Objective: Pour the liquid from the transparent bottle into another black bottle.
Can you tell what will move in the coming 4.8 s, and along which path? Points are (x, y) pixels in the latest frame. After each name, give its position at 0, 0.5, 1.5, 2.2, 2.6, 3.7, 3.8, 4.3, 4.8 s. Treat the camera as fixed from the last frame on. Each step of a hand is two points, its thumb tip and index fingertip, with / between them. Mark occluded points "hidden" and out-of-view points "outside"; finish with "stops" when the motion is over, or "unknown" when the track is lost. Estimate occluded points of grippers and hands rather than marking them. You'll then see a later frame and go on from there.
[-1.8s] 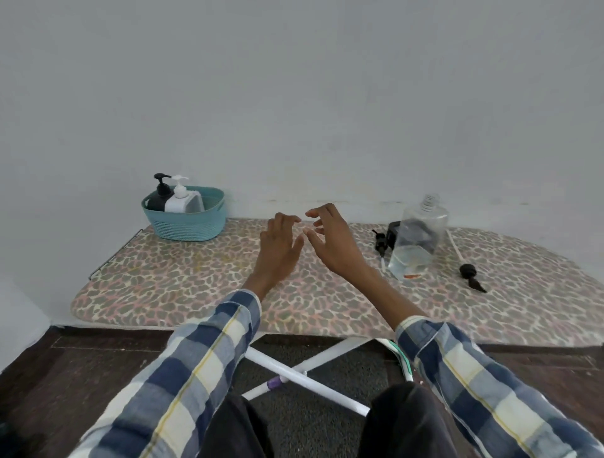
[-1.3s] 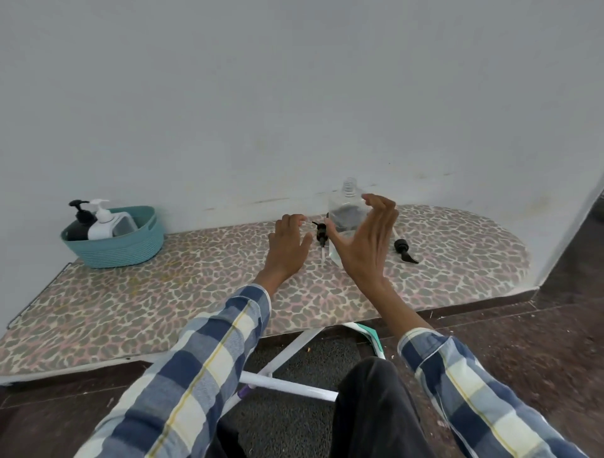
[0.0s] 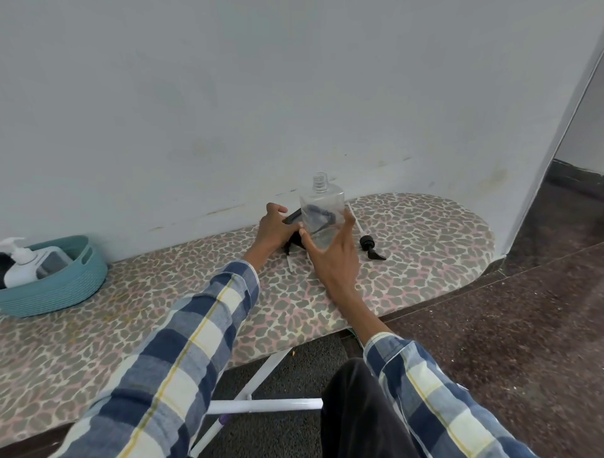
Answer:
large transparent bottle: (323, 212) (326, 212) (309, 219) (258, 229) (250, 232) stops
black square bottle with clear window: (308, 222) (314, 215) (195, 247) (187, 269) stops
left hand: (301, 224)/(284, 214) (300, 213)/(297, 211) (172, 255)/(181, 251) (168, 270)/(163, 254) stops
right hand: (301, 228)/(341, 210) (305, 228)/(343, 211) (290, 245)/(327, 217) (265, 258)/(272, 213) (266, 261)/(262, 213) stops

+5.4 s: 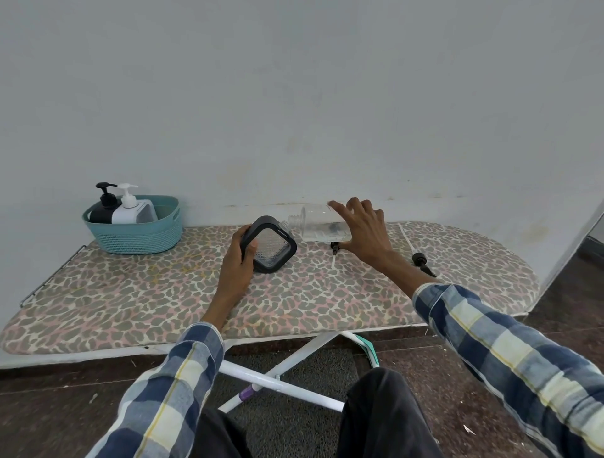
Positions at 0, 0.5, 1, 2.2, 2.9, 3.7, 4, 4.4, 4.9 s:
right hand: (334, 247)/(335, 203) (338, 242)/(332, 199) (339, 239)/(331, 197) (341, 234)/(329, 193) (339, 233)/(329, 193) (343, 233)/(328, 193) stops

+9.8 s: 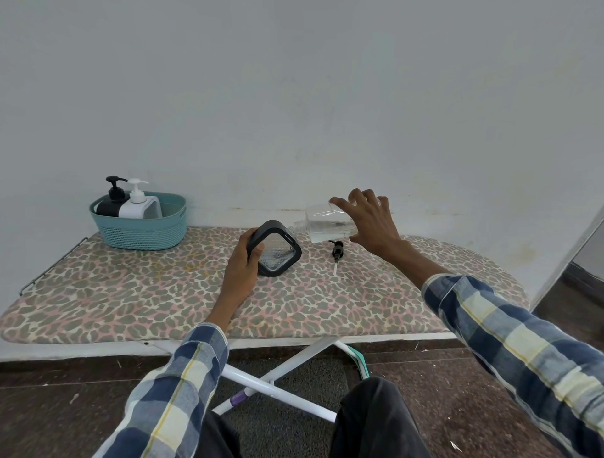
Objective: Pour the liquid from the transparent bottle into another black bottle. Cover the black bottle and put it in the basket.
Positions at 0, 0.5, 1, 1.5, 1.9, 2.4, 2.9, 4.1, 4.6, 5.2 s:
large transparent bottle: (328, 222) (330, 224) (332, 237) (369, 229) (378, 232) stops
black square bottle with clear window: (275, 248) (274, 249) (274, 248) (274, 248) (273, 248) (273, 248) (273, 247) (255, 253) stops
black pump cap with short tube: (338, 250) (338, 250) (338, 250) (338, 250) (338, 250) (338, 250) hidden (308, 233) (300, 205) (282, 194)
left hand: (261, 243)/(258, 231) (262, 243)/(260, 230) (260, 242)/(257, 229) (260, 242)/(256, 230) (260, 242)/(254, 230) (260, 242)/(254, 230) (259, 241)/(254, 229) (245, 245)/(240, 243) stops
right hand: (355, 241)/(338, 201) (353, 243)/(339, 204) (333, 261)/(343, 221) (348, 243)/(382, 228) (351, 245)/(389, 234) (369, 234)/(379, 226) (329, 249)/(333, 236) (309, 235)/(307, 236) (298, 204)/(307, 203) (278, 197)/(290, 194)

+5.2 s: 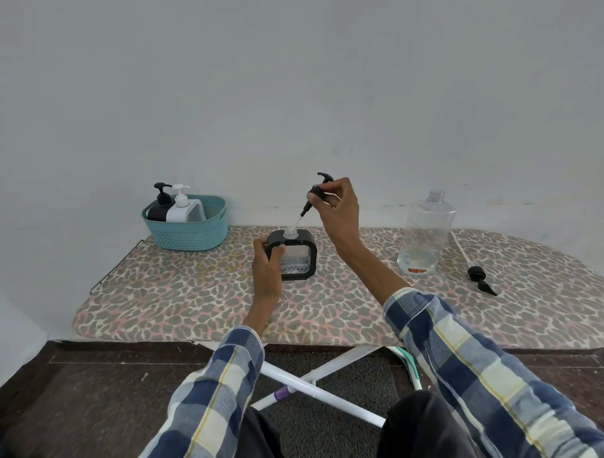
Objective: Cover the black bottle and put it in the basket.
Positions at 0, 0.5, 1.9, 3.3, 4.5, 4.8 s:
black pump cap with short tube: (317, 193) (287, 211) (288, 224) stops
right hand: (313, 196)/(326, 192) (287, 217)/(293, 210) (280, 234)/(291, 217) (290, 232)/(287, 226) (285, 231)/(294, 229) (288, 229)/(285, 227)

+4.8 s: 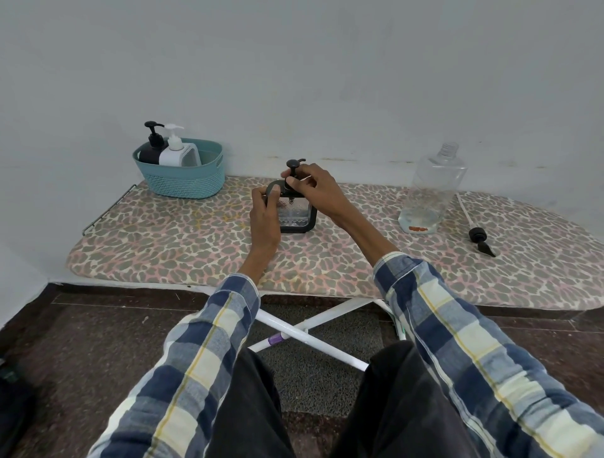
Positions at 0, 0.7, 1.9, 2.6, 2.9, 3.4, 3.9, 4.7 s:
left hand: (275, 189)/(275, 199) (275, 186)/(275, 197) (275, 186)/(275, 199) (277, 190)/(275, 199) (276, 193)/(275, 200) (276, 191)/(274, 200) (276, 189)/(274, 199) (252, 190)/(242, 184)
right hand: (288, 178)/(286, 176) (294, 185)/(291, 170) (290, 184)/(295, 167) (308, 158)/(292, 170) (307, 167)/(296, 171) (293, 178)/(294, 171) (298, 187)/(294, 175) (267, 194)/(299, 173)

